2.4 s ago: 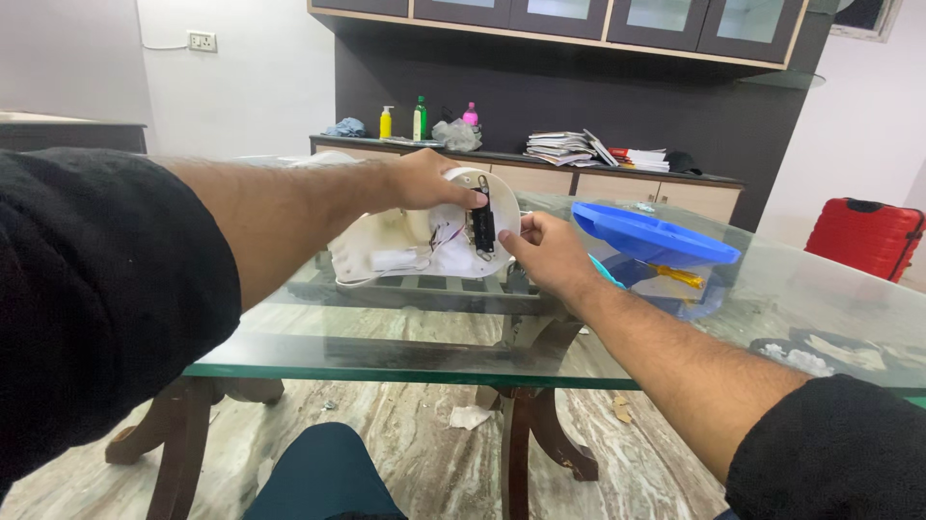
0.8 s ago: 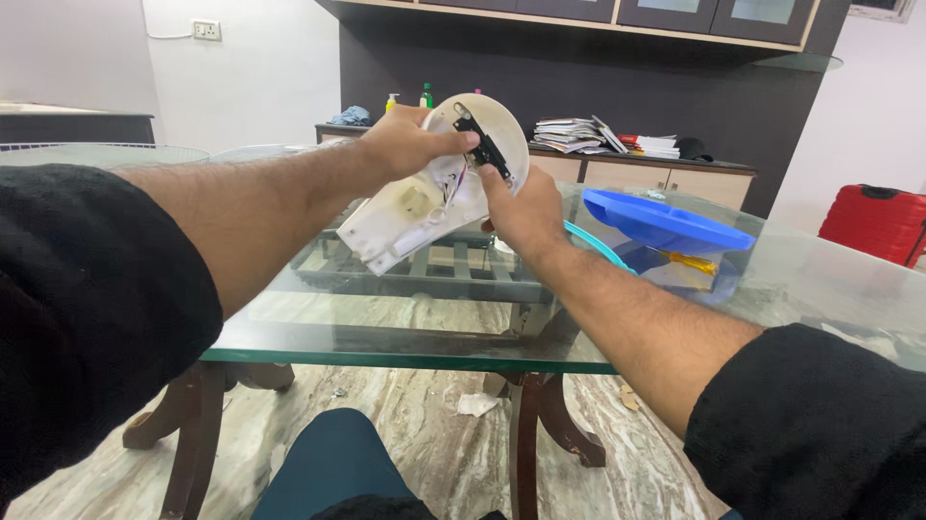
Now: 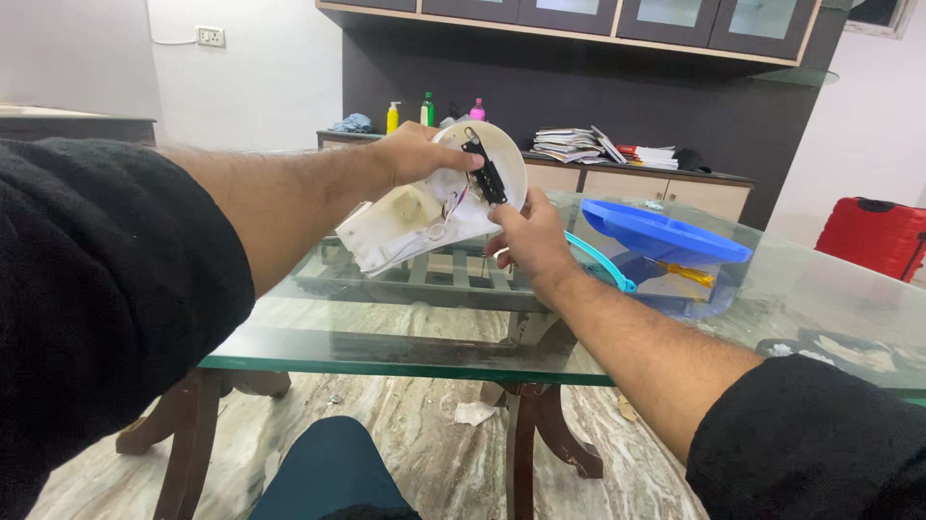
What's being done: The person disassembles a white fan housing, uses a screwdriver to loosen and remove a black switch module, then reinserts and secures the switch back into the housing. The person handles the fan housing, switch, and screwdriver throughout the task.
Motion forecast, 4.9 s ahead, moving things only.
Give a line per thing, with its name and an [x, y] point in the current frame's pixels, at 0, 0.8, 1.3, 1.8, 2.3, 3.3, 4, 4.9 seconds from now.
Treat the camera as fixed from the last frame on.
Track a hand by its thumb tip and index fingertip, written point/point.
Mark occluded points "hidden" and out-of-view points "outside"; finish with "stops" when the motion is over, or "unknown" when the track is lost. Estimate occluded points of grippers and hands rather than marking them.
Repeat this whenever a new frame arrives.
white fan housing: [437, 199] [420, 177] [405, 179] [411, 184] [412, 177] [423, 178] [447, 186] [486, 197]
black switch module: [485, 170] [414, 118] [382, 128] [387, 141] [382, 136] [397, 139] [408, 163] [450, 196]
left hand: [478, 167]/[469, 162] [402, 121]/[401, 135] [371, 139]/[380, 158] [378, 155]/[395, 181] [372, 150]/[393, 185] [390, 152]/[387, 164] [410, 185]/[387, 173] [447, 199]/[441, 182]
right hand: [495, 212]/[501, 205] [481, 210]/[489, 201] [469, 214]/[478, 220] [480, 216]/[491, 216] [481, 201]/[492, 205] [495, 197]/[505, 202] [542, 185]/[544, 189] [452, 178]/[471, 160]

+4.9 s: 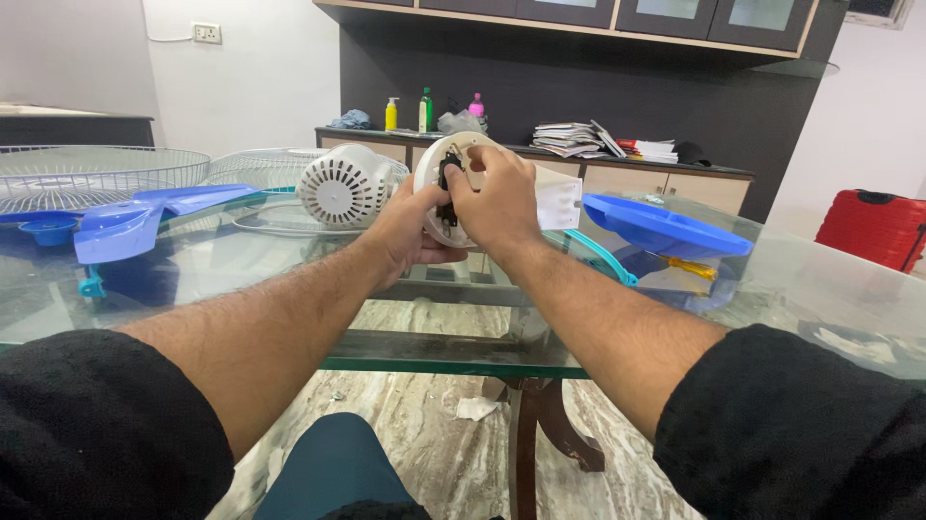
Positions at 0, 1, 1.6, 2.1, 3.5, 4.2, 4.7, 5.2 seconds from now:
black switch module: [449, 189] [440, 186] [427, 185] [427, 183] [441, 195] stops
left hand: [445, 192]/[439, 176] [420, 160]/[436, 184] [410, 165]/[428, 189] [406, 147]/[424, 172] [408, 159]/[447, 185] [406, 160]/[447, 188] [409, 162]/[442, 187] [442, 168]/[437, 173]
right hand: [450, 171]/[469, 153] [426, 179]/[449, 154] [419, 199]/[436, 153] [416, 197]/[437, 149] [433, 205]/[450, 161] [431, 209]/[449, 164] stops

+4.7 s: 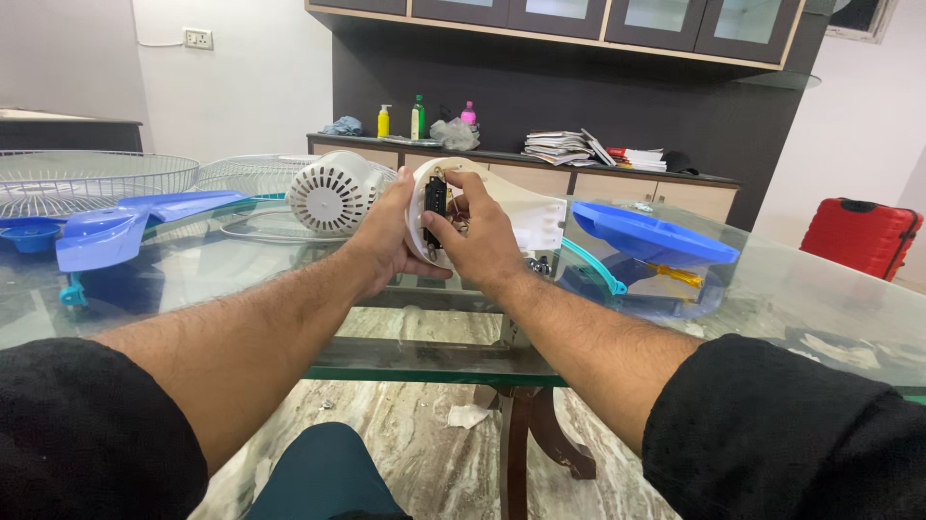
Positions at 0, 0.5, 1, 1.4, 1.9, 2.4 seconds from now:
white fan housing: [480, 208] [478, 204] [487, 195] [497, 201] [500, 212] [485, 204]
black switch module: [434, 208] [435, 207] [457, 202] [480, 205] hidden hidden
left hand: [403, 170]/[435, 195] [435, 178]/[431, 182] [446, 168]/[474, 187] [434, 152]/[485, 185] [452, 182]/[472, 217] [470, 205]/[474, 188]
right hand: [429, 218]/[444, 175] [429, 221]/[441, 169] [451, 213]/[464, 170] [451, 202]/[479, 195] [536, 183]/[530, 192] [483, 202]/[487, 189]

